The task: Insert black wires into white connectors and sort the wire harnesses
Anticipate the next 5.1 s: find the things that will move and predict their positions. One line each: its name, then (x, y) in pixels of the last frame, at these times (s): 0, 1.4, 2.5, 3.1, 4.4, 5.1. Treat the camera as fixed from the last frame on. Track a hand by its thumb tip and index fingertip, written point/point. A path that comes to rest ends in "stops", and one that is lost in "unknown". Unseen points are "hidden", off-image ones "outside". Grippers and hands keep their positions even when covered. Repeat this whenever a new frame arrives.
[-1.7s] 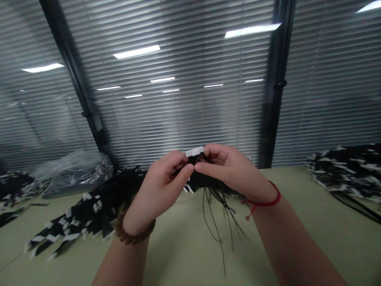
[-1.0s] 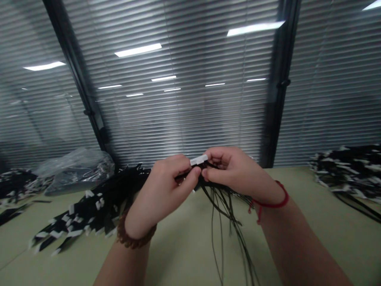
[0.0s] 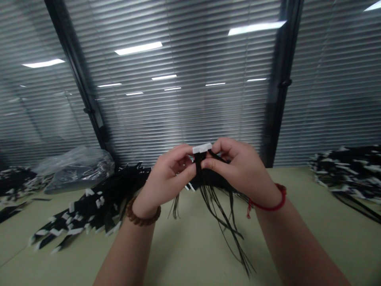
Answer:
black wire harness with white connectors: (202, 157) (194, 151) (203, 141) (189, 154) (120, 141) (192, 159)
left hand: (201, 165)/(205, 158) (189, 154)/(191, 162) (195, 161)/(192, 166) (198, 165)/(198, 161) (123, 136)/(128, 143) (192, 162)/(204, 167)
right hand: (200, 161)/(213, 162) (182, 174)/(189, 163) (193, 167)/(196, 157) (192, 167)/(194, 165) (224, 175)/(223, 172) (198, 154)/(191, 141)

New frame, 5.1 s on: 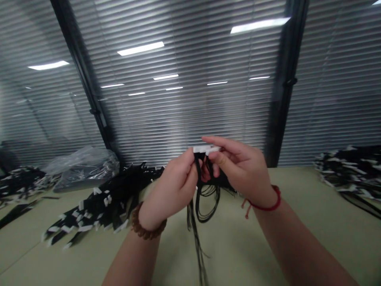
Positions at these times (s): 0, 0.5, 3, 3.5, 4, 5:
black wire harness with white connectors: (201, 159) (201, 162) (206, 217) (203, 217) (203, 231) (201, 230)
left hand: (200, 162)/(212, 167) (200, 164)/(207, 176) (198, 180)/(199, 178) (196, 208)/(202, 205) (211, 217)/(206, 224) (203, 225)/(206, 236)
right hand: (207, 153)/(199, 141) (206, 156)/(200, 153) (196, 213)/(203, 215) (195, 208)/(205, 212) (194, 217)/(200, 224) (198, 222)/(200, 223)

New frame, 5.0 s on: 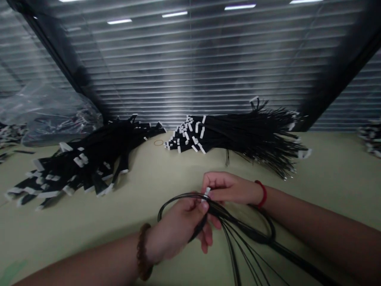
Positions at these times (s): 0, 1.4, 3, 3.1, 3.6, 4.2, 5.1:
black wire harness with white connectors: (210, 207) (207, 207) (211, 223) (211, 224) (208, 228) (210, 227) (214, 232)
left hand: (213, 200)/(216, 213) (201, 195)/(204, 198) (205, 209)/(212, 200) (203, 208)/(209, 199) (201, 211)/(211, 202) (205, 210)/(212, 203) (209, 217)/(217, 210)
right hand: (207, 198)/(207, 196) (241, 225)/(231, 220) unknown

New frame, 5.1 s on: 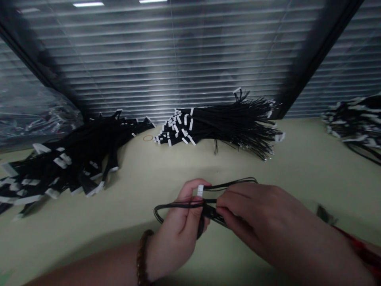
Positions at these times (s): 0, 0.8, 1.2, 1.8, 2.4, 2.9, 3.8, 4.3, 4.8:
black wire harness with white connectors: (207, 210) (205, 204) (206, 205) (204, 203) (208, 213) (211, 217) (212, 218) (215, 220) (199, 203)
left hand: (201, 197)/(209, 191) (202, 188)/(204, 185) (202, 190)/(206, 187) (198, 191)/(203, 185) (203, 199)/(212, 194) (205, 203)/(216, 198) (208, 206)/(220, 200) (213, 205)/(222, 205) (192, 189)/(200, 182)
right hand: (224, 211)/(227, 222) (312, 159)/(321, 206) unknown

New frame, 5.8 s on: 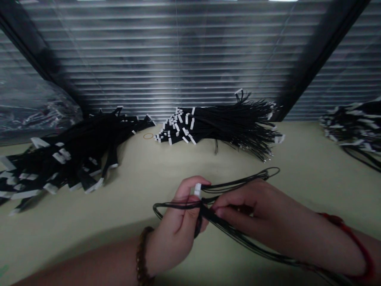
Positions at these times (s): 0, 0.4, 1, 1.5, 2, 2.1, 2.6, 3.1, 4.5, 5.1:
left hand: (197, 197)/(207, 187) (199, 199)/(208, 189) (201, 194)/(208, 189) (201, 190)/(207, 186) (200, 190)/(205, 185) (198, 190)/(203, 184) (198, 192)/(204, 186) (201, 194)/(208, 189) (196, 188)/(202, 183) (201, 194)/(208, 190)
right hand: (217, 208)/(215, 228) (215, 209)/(212, 229) (217, 206)/(219, 218) unknown

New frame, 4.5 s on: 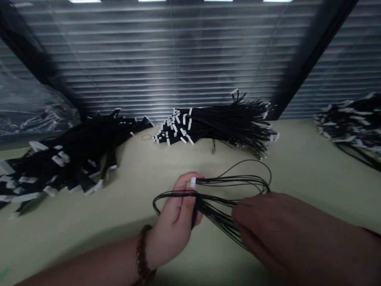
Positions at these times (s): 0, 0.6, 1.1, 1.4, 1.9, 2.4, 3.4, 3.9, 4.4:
black wire harness with white connectors: (199, 203) (203, 206) (203, 204) (204, 204) (202, 206) (203, 209) (208, 213) (208, 214) (195, 197)
left hand: (194, 186)/(200, 181) (199, 191)/(205, 188) (200, 190)/(206, 185) (200, 190)/(206, 185) (197, 192)/(205, 185) (198, 196)/(206, 188) (202, 201)/(212, 193) (204, 201)/(211, 194) (190, 183)/(194, 177)
right hand: (249, 221)/(251, 240) (219, 207)/(223, 224) unknown

